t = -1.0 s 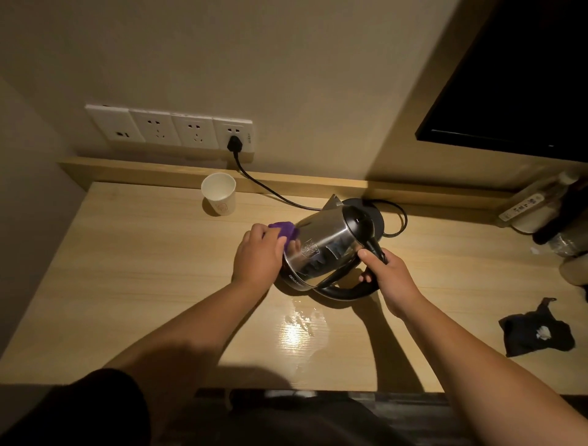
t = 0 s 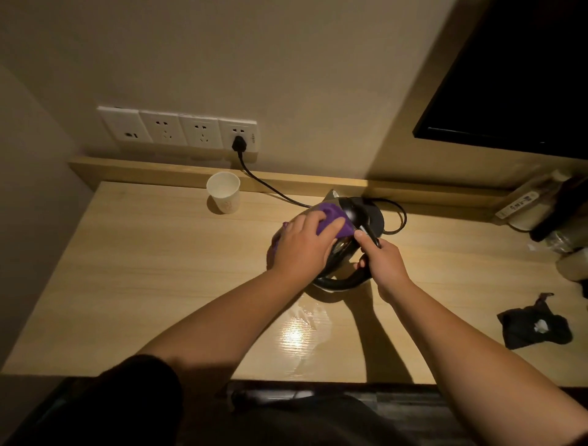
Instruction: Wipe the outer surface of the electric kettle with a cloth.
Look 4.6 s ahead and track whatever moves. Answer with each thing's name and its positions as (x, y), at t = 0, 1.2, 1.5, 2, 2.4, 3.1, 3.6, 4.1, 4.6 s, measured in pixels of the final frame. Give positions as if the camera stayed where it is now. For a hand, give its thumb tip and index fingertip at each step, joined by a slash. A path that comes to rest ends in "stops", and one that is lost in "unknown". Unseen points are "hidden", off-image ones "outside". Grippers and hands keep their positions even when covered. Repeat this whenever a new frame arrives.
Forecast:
stainless steel electric kettle: (329, 246) (318, 237) (315, 238) (314, 248) (322, 246) (315, 244) (315, 253) (306, 258) (315, 265)
purple cloth: (323, 222) (312, 258) (298, 267) (266, 238) (278, 238) (308, 296) (292, 291) (252, 266) (241, 267)
left hand: (330, 245)/(334, 216) (309, 289)/(334, 266) (290, 299)/(314, 272) (273, 223)/(275, 218) (275, 245)/(274, 233) (313, 314)/(320, 293) (292, 302)/(297, 285) (254, 257)/(251, 243) (241, 249)/(236, 235)
right hand: (358, 231)/(352, 245) (362, 221)/(354, 247) (362, 223)/(351, 247) (362, 229)/(352, 251) (364, 228)/(357, 252) (358, 228)/(352, 252) (351, 232)/(352, 255) (334, 250)/(342, 260) (343, 228)/(343, 217)

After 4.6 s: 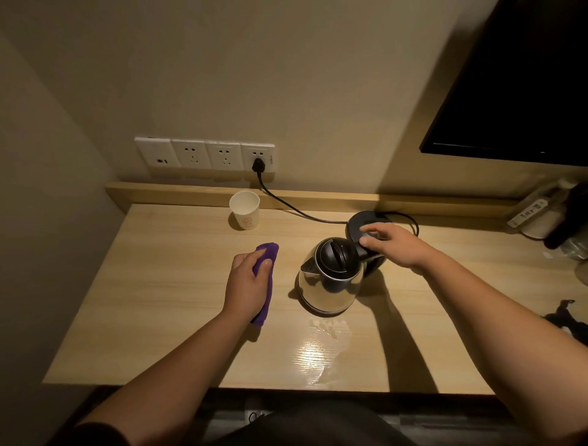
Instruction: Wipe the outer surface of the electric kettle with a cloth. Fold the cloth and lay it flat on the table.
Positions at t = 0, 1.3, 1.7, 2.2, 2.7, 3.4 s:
stainless steel electric kettle: (333, 275) (352, 266) stops
purple cloth: (266, 276) (259, 321) (225, 338) (180, 356) (222, 309) (217, 328)
left hand: (265, 259)/(260, 247) (273, 292)/(276, 297) (221, 337)/(225, 332) (169, 347)/(187, 318) (189, 318)/(202, 308) (195, 371)/(203, 330)
right hand: (359, 238)/(358, 228) (280, 293)/(261, 261) (240, 315)/(244, 312) (199, 344)/(200, 326) (241, 313)/(239, 307) (228, 383)/(239, 337)

